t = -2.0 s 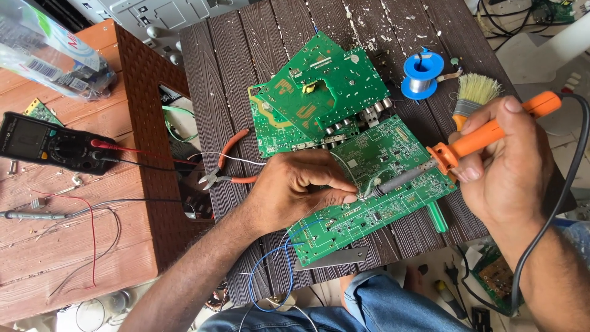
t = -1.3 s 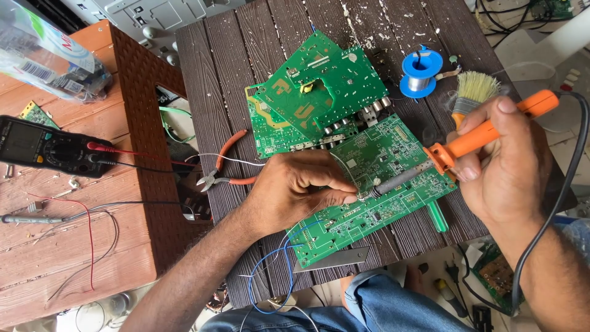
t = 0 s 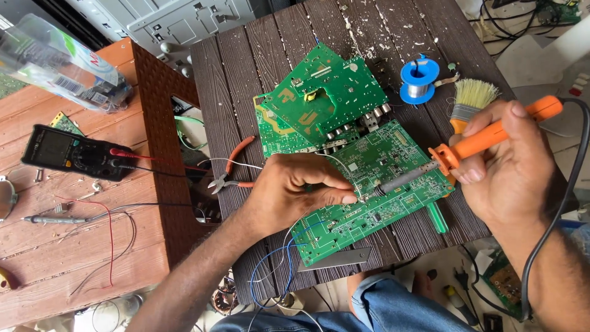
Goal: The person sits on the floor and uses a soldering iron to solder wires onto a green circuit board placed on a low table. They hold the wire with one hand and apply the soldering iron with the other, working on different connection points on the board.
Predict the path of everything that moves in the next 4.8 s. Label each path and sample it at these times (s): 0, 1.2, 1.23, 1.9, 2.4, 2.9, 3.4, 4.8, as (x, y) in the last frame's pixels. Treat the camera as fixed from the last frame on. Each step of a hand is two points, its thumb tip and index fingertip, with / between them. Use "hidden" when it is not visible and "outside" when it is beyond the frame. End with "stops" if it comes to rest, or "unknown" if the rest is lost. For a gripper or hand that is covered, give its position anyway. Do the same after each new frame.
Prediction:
orange-handled soldering iron: (456, 154) (413, 226) (410, 226) (429, 188) (499, 168) (462, 166) stops
strand of solder wire: (293, 226) (308, 320) (306, 321) (262, 277) (257, 226) (263, 229) (262, 229) (267, 233)
white jumper wire: (267, 167) (285, 165) stops
left hand: (351, 204)/(351, 194) (372, 293)/(369, 274) (369, 294)/(367, 275) (354, 266)/(361, 255) (334, 201)/(332, 204) (337, 203)/(333, 204) (332, 203)/(328, 205) (339, 206)/(343, 202)
right hand: (512, 108)/(471, 138) (381, 282)/(433, 269) (380, 282)/(432, 270) (418, 240)/(445, 222) outside/(529, 158) (531, 132)/(482, 152) (529, 132)/(481, 155) (519, 135)/(479, 154)

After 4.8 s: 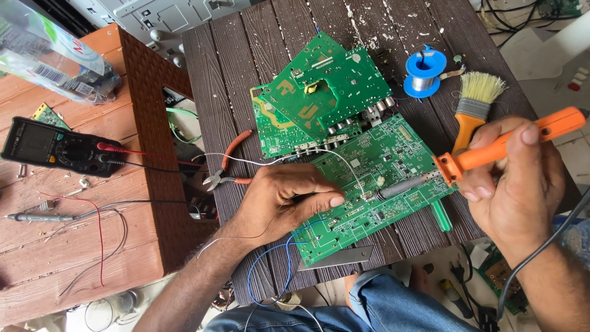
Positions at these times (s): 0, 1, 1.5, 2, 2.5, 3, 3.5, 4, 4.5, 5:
strand of solder wire: (264, 231) (268, 234) (271, 238) stops
right hand: (528, 129)/(483, 149) (538, 124)/(486, 143) (532, 128)/(483, 147) (531, 129)/(482, 148) (536, 128)/(485, 149) (543, 127)/(489, 147) (540, 129)/(485, 146) (535, 131)/(484, 147) stops

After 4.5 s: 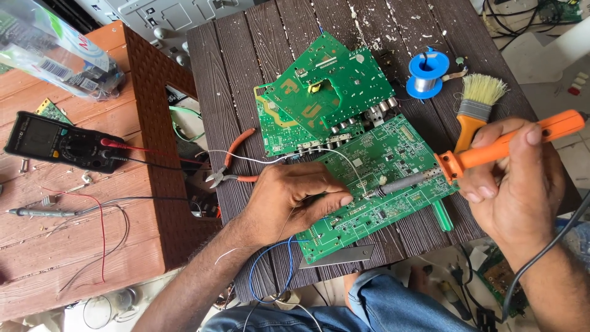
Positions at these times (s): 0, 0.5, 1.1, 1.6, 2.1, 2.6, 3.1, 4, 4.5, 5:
orange-handled soldering iron: (464, 161) (464, 160) (467, 160) (472, 161) (483, 161) (526, 164) (532, 159) hidden (444, 326) (448, 319)
strand of solder wire: (275, 239) (276, 237) (279, 236) (284, 235) (265, 228) (147, 319) outside outside outside outside
white jumper wire: (285, 158) (285, 158) (285, 158) (285, 158) (285, 158) (285, 158) (285, 158) (322, 272) (344, 290) (374, 254)
left hand: (349, 202)/(351, 197) (352, 201)/(351, 197) (352, 201)/(353, 197) (355, 201)/(358, 196) (346, 199)/(341, 202) (173, 293)/(187, 265) (198, 185)/(168, 162) outside outside outside
right hand: (534, 132)/(482, 149) (531, 133)/(484, 149) (544, 132)/(489, 148) (549, 133)/(493, 149) (561, 137)/(504, 151) outside/(556, 159) outside/(556, 155) unknown

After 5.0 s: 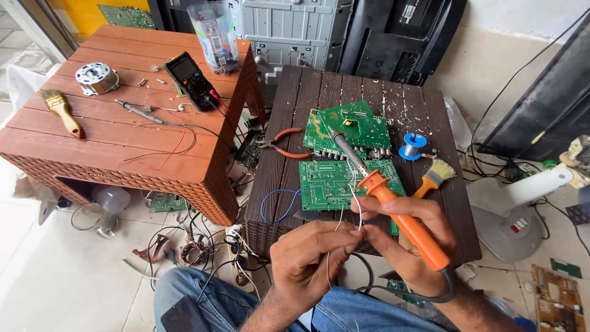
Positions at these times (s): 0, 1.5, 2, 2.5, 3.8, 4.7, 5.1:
orange-handled soldering iron: (382, 192) (387, 183) (394, 176) (393, 178) (397, 170) (404, 164) (399, 157)
strand of solder wire: (330, 251) (335, 220) (332, 220) (329, 229) (352, 229) stops
white jumper wire: (354, 187) (338, 174) (330, 173) (333, 160) (328, 167) (325, 166) (322, 167)
left hand: (353, 243)/(359, 239) (347, 195)/(351, 198) (341, 195)/(342, 197) (352, 183)/(362, 175) (376, 196)/(374, 200) (370, 198)/(371, 200) (368, 197)/(370, 197)
right hand: (368, 235)/(388, 212) (378, 206)/(384, 188) (389, 195)/(389, 184) (386, 189)/(384, 181) (387, 183)/(389, 172) (383, 192)/(395, 170) (375, 187)/(389, 158)

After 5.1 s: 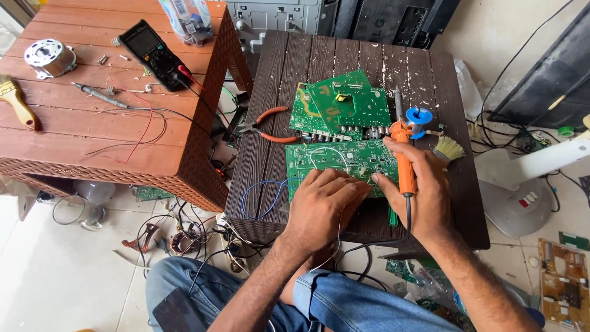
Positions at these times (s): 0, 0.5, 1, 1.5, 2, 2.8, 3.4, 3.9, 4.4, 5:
orange-handled soldering iron: (401, 140) (484, 132) (468, 153) (443, 153) (436, 138) hidden hidden (438, 129) stops
strand of solder wire: (339, 228) (333, 231) (331, 232) (335, 232) (337, 237) (347, 225) (346, 220) (319, 236) (315, 242) (315, 242)
white jumper wire: (313, 153) (315, 153) (318, 158) (317, 158) (316, 157) (313, 151) (313, 152) (294, 161) (305, 160) (308, 161)
left hand: (363, 190)/(365, 190) (355, 186)/(359, 185) (356, 189)/(360, 182) (361, 190)/(362, 187) (365, 195)/(364, 189) (361, 193)/(360, 183) (353, 184)/(352, 182) (342, 195)/(344, 188) (348, 194)/(339, 201) (348, 195)/(341, 199)
right hand: (373, 175)/(388, 142) (486, 180)/(467, 137) (440, 177)/(474, 168) (427, 176)/(446, 172) (420, 159)/(436, 158) unknown

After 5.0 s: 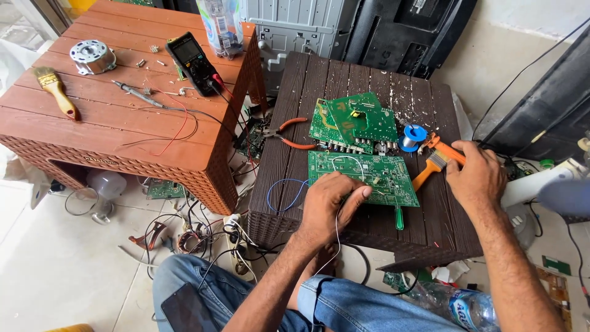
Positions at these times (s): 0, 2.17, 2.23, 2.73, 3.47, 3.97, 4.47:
orange-handled soldering iron: (441, 148) (382, 264) (380, 263) (335, 241) (326, 232) (329, 233) hidden
strand of solder wire: (337, 232) (385, 251) (385, 249) (390, 240) (405, 238) (352, 235) (340, 229)
white jumper wire: (335, 160) hidden hidden hidden hidden (329, 157) (323, 164)
left hand: (370, 191)/(362, 196) (370, 192)/(370, 204) (369, 192)/(370, 204) (378, 194)/(378, 200) (389, 193)/(391, 198) (364, 192)/(366, 198) (357, 191)/(363, 184)
right hand: (452, 164)/(454, 146) (376, 257)/(378, 255) (373, 255)/(376, 255) (346, 235)/(348, 236) (320, 221)/(326, 221) (345, 292)/(346, 285) (350, 299)/(338, 289)

